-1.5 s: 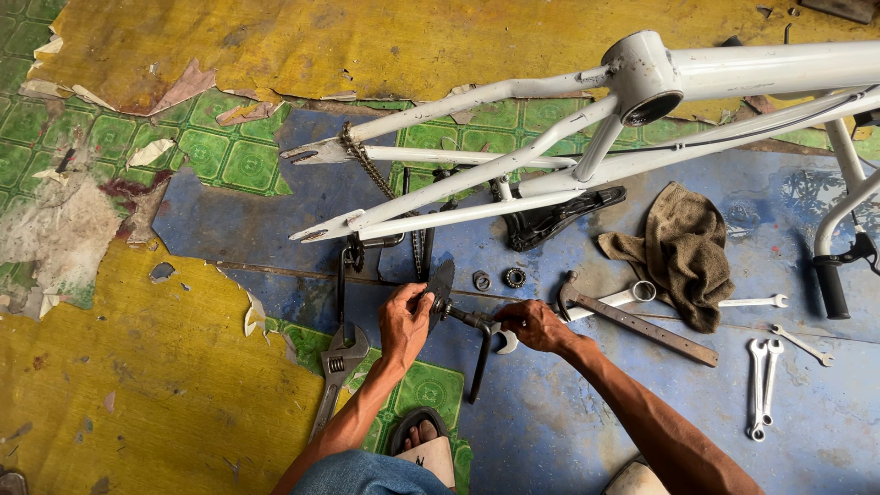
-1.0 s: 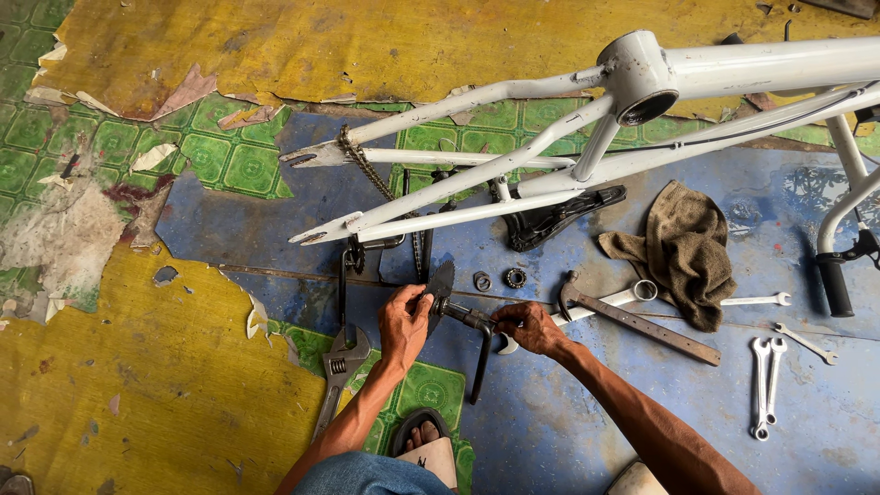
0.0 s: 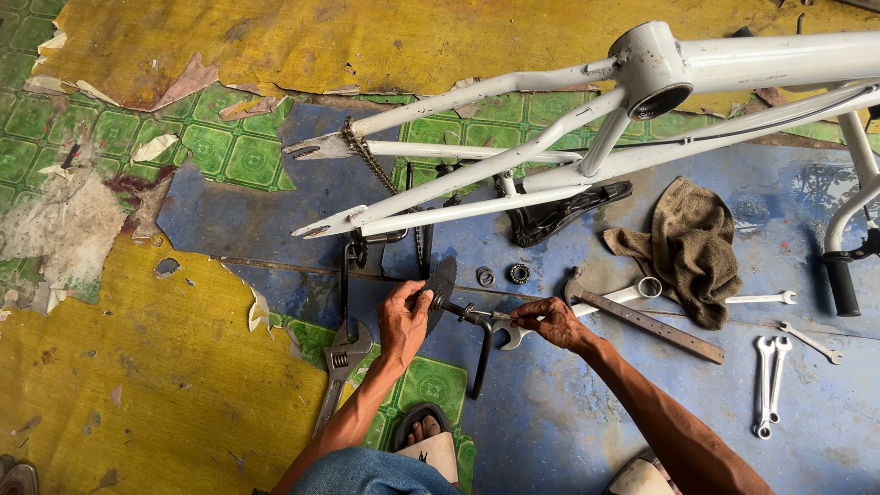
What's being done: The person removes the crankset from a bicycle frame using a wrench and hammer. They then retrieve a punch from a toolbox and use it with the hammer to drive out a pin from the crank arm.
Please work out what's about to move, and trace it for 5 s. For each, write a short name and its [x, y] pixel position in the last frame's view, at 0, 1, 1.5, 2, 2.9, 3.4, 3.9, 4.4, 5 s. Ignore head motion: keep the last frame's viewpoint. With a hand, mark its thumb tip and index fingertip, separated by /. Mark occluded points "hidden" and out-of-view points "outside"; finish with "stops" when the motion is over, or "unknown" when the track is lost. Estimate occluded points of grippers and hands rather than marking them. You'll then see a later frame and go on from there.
black one-piece crankset with chainring: [444, 302] [443, 303] [443, 304] [441, 304] [429, 350] [424, 345] [419, 347] [414, 343] [368, 334]
small dark screwdriver: [498, 316] [500, 317] [499, 315] [501, 317] [487, 351] [478, 331] [474, 330] [484, 335] [505, 325]
dark metal bearing ring: [466, 312] [467, 313] [465, 311] [466, 314] [457, 351] [442, 339] [441, 335] [458, 328] [464, 340]
left hand: [436, 281]/[431, 272] [432, 284]/[428, 277] [432, 283]/[426, 275] [430, 283]/[422, 275] [407, 280]/[415, 306] [405, 289]/[407, 314] [398, 287]/[402, 313] [387, 296]/[397, 314] [298, 306]/[322, 311]
right hand: [510, 322]/[502, 314] [510, 323]/[501, 315] [506, 322]/[497, 313] [508, 323]/[498, 313] [499, 350]/[490, 344] [498, 327]/[488, 322] [492, 328]/[483, 326] [496, 336]/[486, 331] [514, 325]/[504, 318]

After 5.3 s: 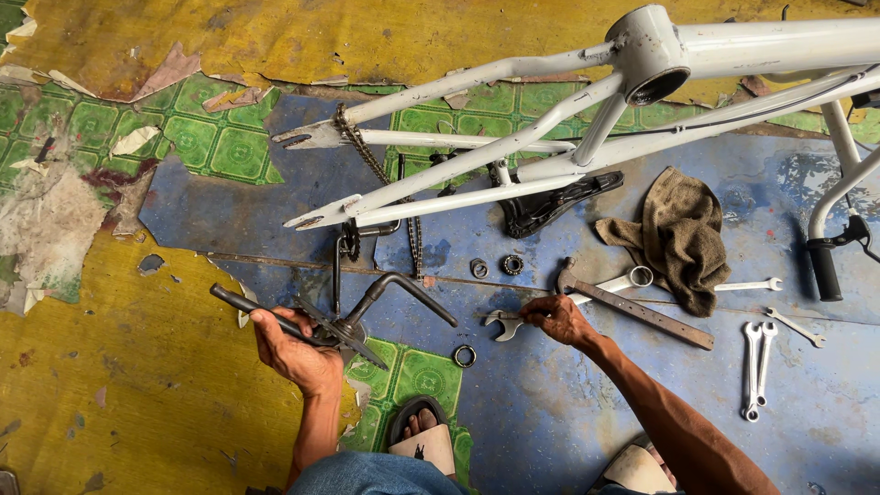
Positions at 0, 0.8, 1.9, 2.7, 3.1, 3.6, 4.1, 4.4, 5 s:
black one-piece crankset with chainring: [344, 334] [359, 347] [352, 346] [356, 342] [357, 353] [374, 348] [378, 346] [375, 346] [383, 347]
small dark screwdriver: [509, 316] [491, 349] [495, 316] [508, 304] [505, 300] [502, 296] [490, 301] [490, 303] [482, 309]
dark metal bearing ring: [465, 355] [460, 357] [463, 311] [471, 306] [466, 305] stops
left hand: [247, 310]/[280, 318] [296, 309]/[321, 320] [266, 311]/[297, 320] [271, 292]/[312, 306] [284, 296]/[304, 334] [314, 293]/[331, 326] [334, 302]/[349, 310] [302, 295]/[322, 310] [325, 289]/[331, 317]
right hand: [519, 314]/[506, 307] [501, 346]/[488, 340] [506, 316]/[496, 313] [526, 294]/[524, 294] [524, 295]/[517, 293] [523, 291]/[517, 285] [504, 294]/[498, 291] [506, 296]/[498, 294] [492, 300]/[487, 297]

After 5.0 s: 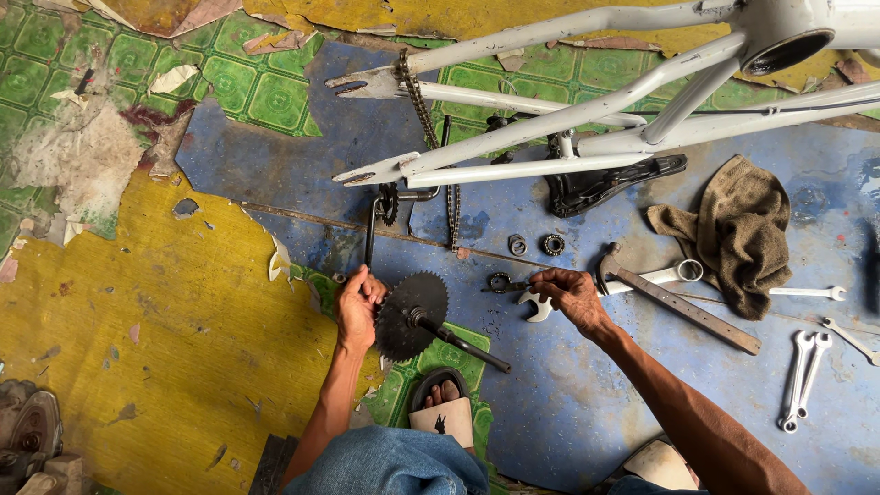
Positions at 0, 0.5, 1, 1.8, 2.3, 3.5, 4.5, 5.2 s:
black one-piece crankset with chainring: [414, 316] [426, 314] [427, 313] [436, 300] [428, 303] [446, 322] [443, 310] [443, 310]
small dark screwdriver: [516, 287] [506, 294] [503, 295] [518, 286] [544, 263] [566, 269] [558, 265] [558, 265]
left hand: [360, 251]/[364, 281] [380, 258]/[375, 283] [385, 256]/[378, 281] [428, 223]/[414, 249] [395, 225]/[399, 247] [422, 266]/[417, 281] [422, 260]/[411, 270] [391, 222]/[373, 232]
right hand: [528, 280]/[522, 276] [521, 278]/[515, 276] [516, 280]/[511, 279] [531, 266]/[527, 270] [563, 238]/[558, 247] [575, 236]/[574, 253] [724, 226]/[735, 230] [775, 179]/[781, 213]

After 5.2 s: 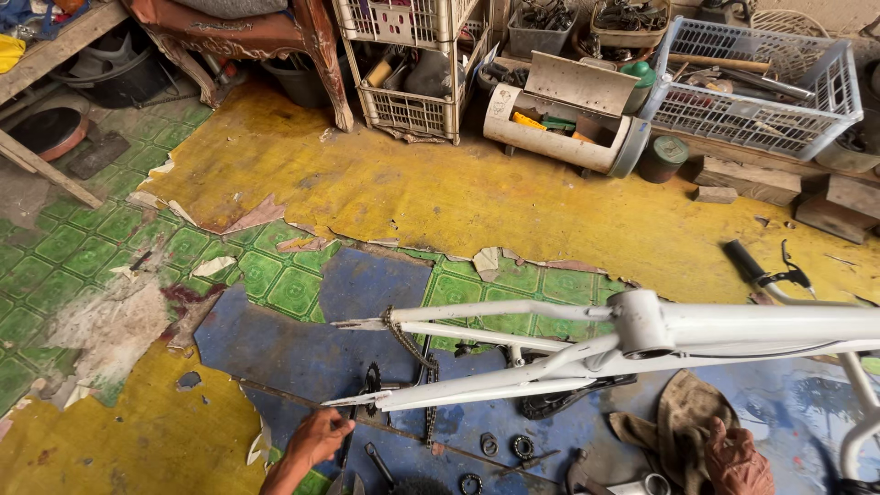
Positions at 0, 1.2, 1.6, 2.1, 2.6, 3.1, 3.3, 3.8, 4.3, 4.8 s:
left hand: [374, 410]/[356, 417] outside outside outside outside outside outside outside outside outside
right hand: [711, 397]/[727, 428] [663, 276]/[702, 297] [321, 268]/[374, 273] outside outside outside outside outside outside outside

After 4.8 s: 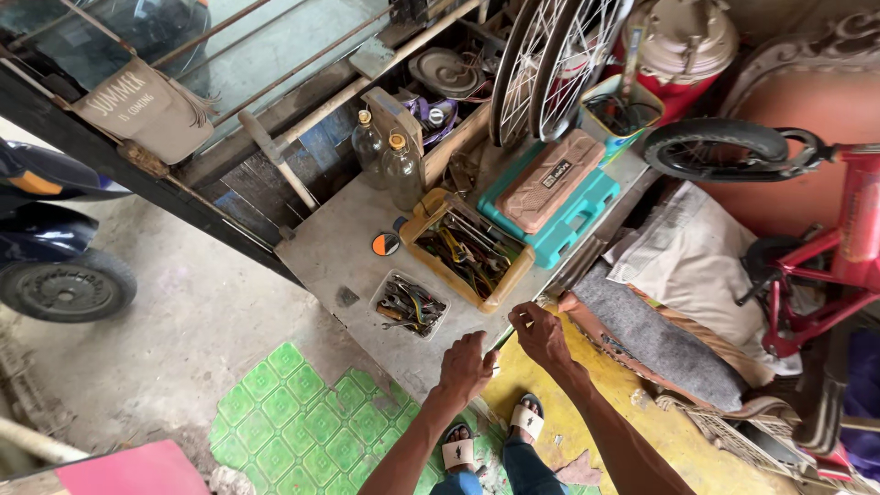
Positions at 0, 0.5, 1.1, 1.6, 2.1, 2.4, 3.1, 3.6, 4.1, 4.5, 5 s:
long thin steel punch: hidden hidden hidden hidden hidden hidden hidden hidden [477, 229] [470, 225] [530, 229]
left hand: [496, 352]/[481, 334] [481, 339]/[464, 319] [479, 336]/[463, 311] [484, 334]/[466, 308] [525, 322]/[508, 307] [498, 334]/[482, 313] [499, 350]/[488, 314] [506, 351]/[493, 313] [508, 348]/[499, 312] [506, 349]/[497, 313] [511, 310]/[498, 299]
right hand: [511, 313]/[515, 311] [501, 296]/[501, 286] [463, 280]/[469, 275] [492, 274]/[494, 269] [493, 273]/[494, 266] [494, 275]/[493, 265] [492, 293]/[491, 264] [475, 268]/[469, 249] [462, 256]/[475, 246] [468, 245]/[471, 240] [525, 228]/[520, 233]

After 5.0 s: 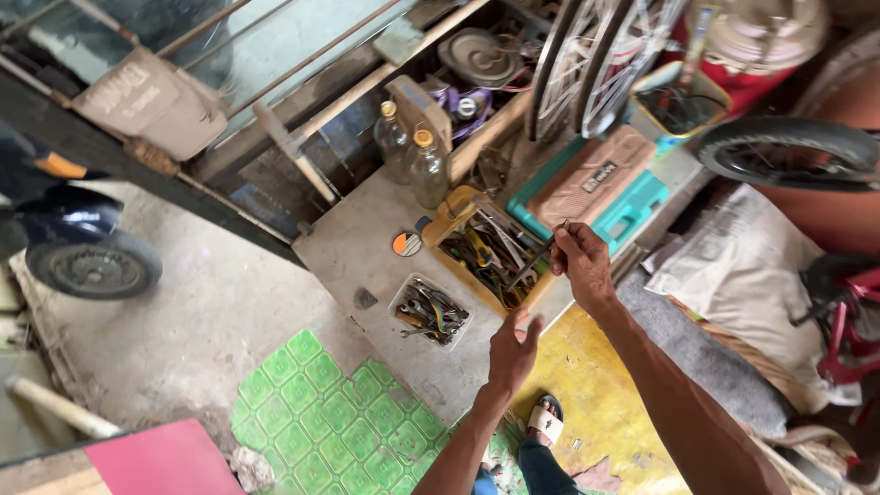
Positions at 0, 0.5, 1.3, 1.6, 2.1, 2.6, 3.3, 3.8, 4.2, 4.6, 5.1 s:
long thin steel punch: [565, 234] [577, 304] [734, 444] outside outside outside outside outside outside outside outside
left hand: [540, 319]/[525, 305] [554, 299]/[569, 298] [717, 422]/[716, 431] outside outside outside outside outside outside outside outside
right hand: [560, 233]/[555, 238] [630, 307]/[624, 308] outside outside outside outside outside outside outside outside outside

